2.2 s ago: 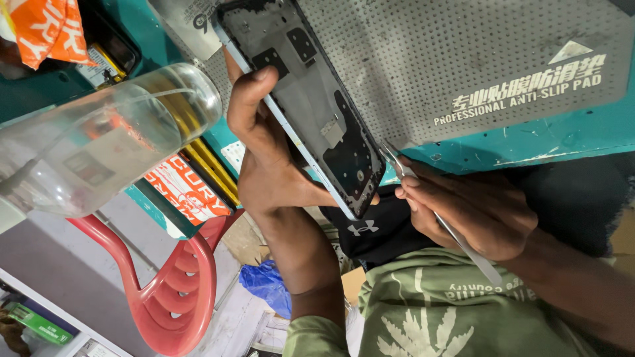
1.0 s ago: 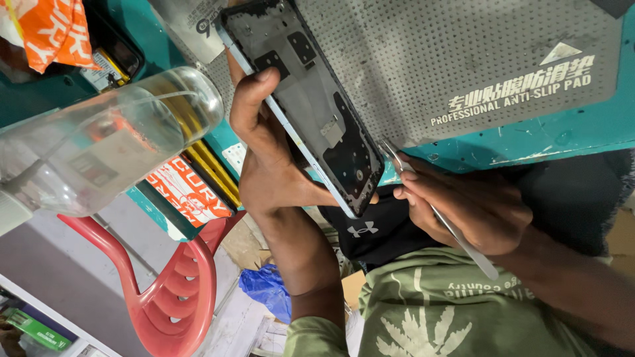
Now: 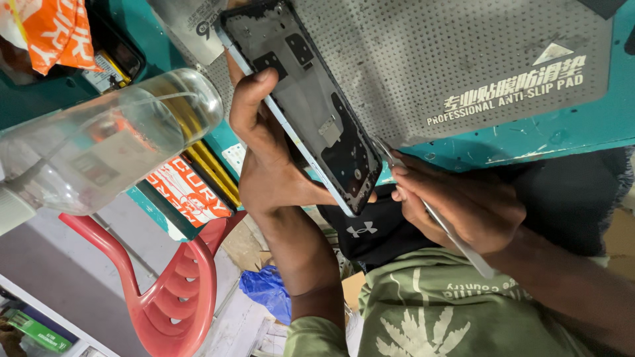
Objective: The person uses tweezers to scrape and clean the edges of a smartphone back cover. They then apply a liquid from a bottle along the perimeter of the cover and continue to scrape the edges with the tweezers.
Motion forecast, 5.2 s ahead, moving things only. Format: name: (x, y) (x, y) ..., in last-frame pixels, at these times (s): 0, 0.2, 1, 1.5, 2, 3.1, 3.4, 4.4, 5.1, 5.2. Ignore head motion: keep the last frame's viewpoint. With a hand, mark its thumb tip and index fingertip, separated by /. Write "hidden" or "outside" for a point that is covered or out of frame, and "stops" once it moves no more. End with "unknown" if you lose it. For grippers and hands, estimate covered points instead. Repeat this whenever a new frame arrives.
metal tweezers: (433, 210) (438, 212) (438, 209) (439, 209) (437, 209) (475, 200) (495, 145) (490, 130) (490, 137) (491, 141)
left hand: (379, 185)/(260, 72) (377, 189)/(261, 76) (381, 184)/(262, 75) (382, 189)/(260, 69) (380, 189)/(260, 74) (372, 194)/(257, 77) (375, 193)/(256, 71) (379, 172)/(261, 72) (376, 175)/(256, 75) (376, 176)/(260, 72)
right hand: (404, 185)/(405, 171) (409, 186)/(409, 170) (406, 186)/(409, 168) (408, 194)/(394, 171) (406, 182)/(408, 168) (398, 174)/(401, 139) (387, 137)/(389, 104) (375, 134)/(384, 110) (384, 140)/(394, 118) (375, 139)/(379, 115)

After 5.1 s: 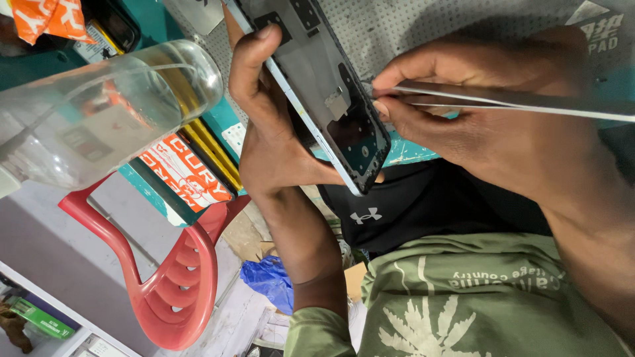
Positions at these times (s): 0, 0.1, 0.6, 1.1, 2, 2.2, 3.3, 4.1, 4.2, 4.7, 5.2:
metal tweezers: (499, 102) (500, 102) (500, 111) (506, 91) (508, 92) (503, 81) (496, 76) (494, 73) (494, 72) (497, 71) (495, 76)
left hand: (381, 153)/(263, 41) (380, 155)/(267, 38) (382, 162)/(267, 37) (385, 157)/(267, 42) (383, 156)/(266, 43) (380, 150)/(264, 42) (377, 170)/(255, 37) (376, 170)/(260, 38) (378, 168)/(258, 35) (377, 163)/(254, 33) (374, 169)/(254, 39)
right hand: (391, 110)/(402, 86) (382, 106)/(387, 81) (379, 109)/(387, 83) (390, 106)/(399, 82) (382, 104)/(394, 83) (376, 102)/(394, 86) (376, 96)/(395, 80) (379, 95)/(395, 78) (375, 100)/(396, 80) (383, 94)/(393, 75) (376, 94)/(392, 77)

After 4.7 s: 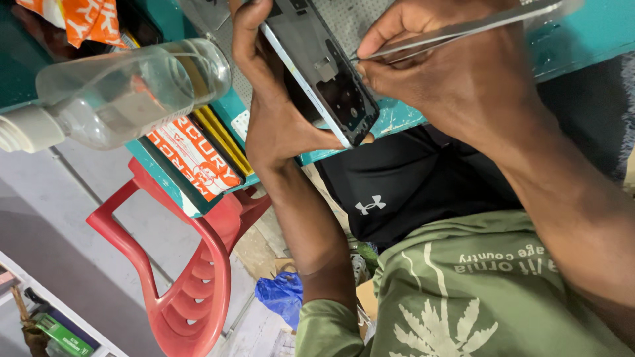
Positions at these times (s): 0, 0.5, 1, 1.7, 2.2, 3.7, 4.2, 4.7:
smartphone frame: (305, 46) (305, 49) (307, 49) (305, 53) (303, 52) (279, 192) (255, 319) (353, 340)
metal tweezers: (460, 33) (457, 38) (456, 32) (458, 36) (451, 36) (394, 157) (324, 68) (324, 68)
left hand: (372, 140)/(258, 17) (369, 146)/(258, 20) (371, 143)/(260, 20) (370, 144)/(257, 21) (370, 143)/(254, 24) (206, 212)/(193, 126) outside/(169, 317) outside
right hand: (368, 65)/(374, 46) (362, 65)/(374, 49) (369, 69)/(375, 51) (363, 69)/(376, 52) (357, 67)/(369, 47) (385, 97)/(368, 69) (419, 132)/(411, 100) (473, 288)/(480, 260)

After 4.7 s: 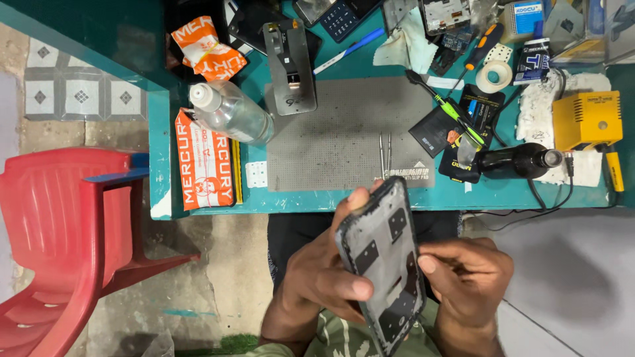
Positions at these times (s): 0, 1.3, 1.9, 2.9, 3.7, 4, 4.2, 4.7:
left hand: (394, 323)/(362, 287) (371, 309)/(360, 294) (379, 314)/(338, 256) (379, 311)/(337, 257) (393, 328)/(347, 266) (397, 330)/(349, 266) (393, 331)/(349, 267) (380, 303)/(351, 278)
right hand: (422, 257)/(423, 248) (430, 268)/(432, 261) (435, 283)/(436, 270) (434, 275)/(435, 264) (434, 265)/(433, 260) (431, 264)/(431, 260) (430, 265)/(430, 261) (424, 264)/(426, 260)

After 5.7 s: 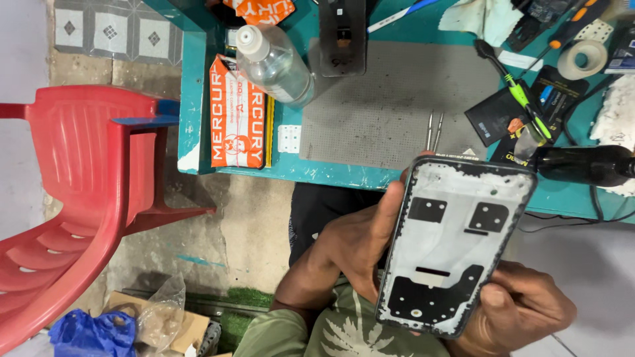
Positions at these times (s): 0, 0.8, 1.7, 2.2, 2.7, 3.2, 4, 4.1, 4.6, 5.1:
smartphone frame: (444, 245) (497, 191) (501, 292) (479, 188) (472, 190) (476, 193) (486, 170) (488, 169) (475, 184) (392, 183)
left hand: (421, 310)/(391, 186) (424, 259)/(396, 207) (427, 250)/(398, 247) (429, 271)/(394, 191) (434, 290)/(402, 187) (436, 299)/(407, 188) (497, 290)/(522, 236) (497, 287)/(524, 236) (418, 198)/(460, 207) (395, 261)/(384, 166)
right hand: (495, 285)/(484, 276) (529, 242)/(504, 223) (530, 279)/(516, 240) (521, 237)/(503, 217) (516, 242)/(509, 229) (521, 245)/(511, 232) (462, 202)/(438, 175) (460, 201)/(437, 175) (467, 199)/(453, 174) (416, 208)/(405, 181)

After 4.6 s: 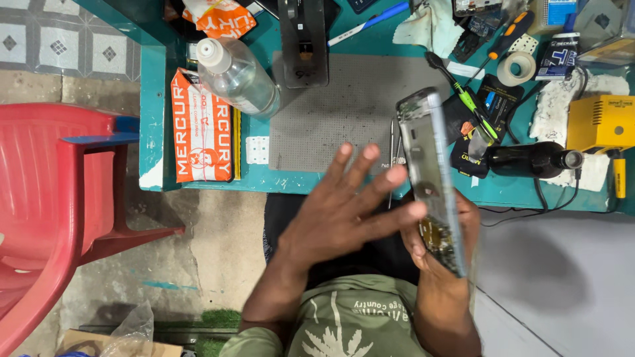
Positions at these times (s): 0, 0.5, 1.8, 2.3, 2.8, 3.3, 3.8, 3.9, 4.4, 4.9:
smartphone frame: (434, 183) (361, 189) (337, 157) (332, 148) (349, 145) (344, 138) (347, 136) (346, 137) (347, 141) (344, 149)
metal tweezers: (395, 154) (395, 154) (401, 154) (448, 139) (428, 136) (413, 111) (411, 107) (410, 107) (403, 107) (405, 136)
left hand: (386, 201)/(421, 205) (370, 264)/(349, 174) (339, 201)/(322, 137) (309, 194)/(303, 128) (317, 189)/(332, 137) (324, 182)/(324, 124) (331, 179)/(329, 123) (330, 179)/(327, 123) (334, 180)/(331, 129) (326, 181)/(323, 135)
right hand: (428, 198)/(414, 176) (385, 210)/(374, 186) (423, 154)/(407, 144) (392, 175)/(407, 165) (367, 166)/(381, 153) (357, 138)/(362, 129) (355, 130)/(360, 122) (355, 131)/(360, 123) (354, 127)/(358, 122) (353, 153)/(354, 147)

